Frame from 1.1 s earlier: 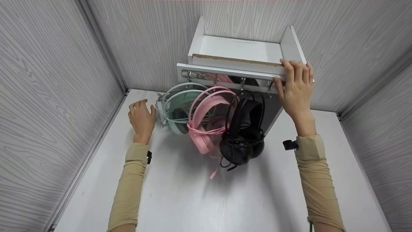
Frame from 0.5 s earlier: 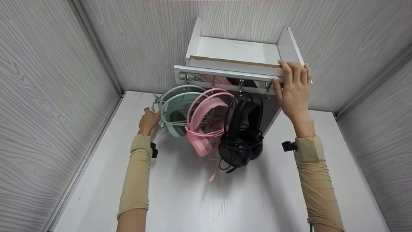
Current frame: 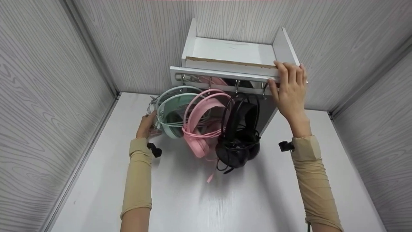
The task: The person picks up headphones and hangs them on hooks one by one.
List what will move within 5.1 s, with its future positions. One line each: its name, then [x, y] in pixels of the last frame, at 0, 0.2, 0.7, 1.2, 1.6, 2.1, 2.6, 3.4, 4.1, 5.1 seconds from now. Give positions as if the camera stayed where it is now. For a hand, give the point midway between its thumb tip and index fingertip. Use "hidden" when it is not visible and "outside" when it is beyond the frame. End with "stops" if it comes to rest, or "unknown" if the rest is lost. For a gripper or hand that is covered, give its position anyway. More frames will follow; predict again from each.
white-gray headphones: [156, 114] [156, 113] [153, 111] [147, 111] [139, 112] [130, 112] [114, 117] [116, 134] [125, 147] [206, 145]
left hand: [154, 111] [154, 108] [143, 110] [131, 116] [123, 120] [110, 125] [95, 138] [98, 154] [108, 171] [171, 164]

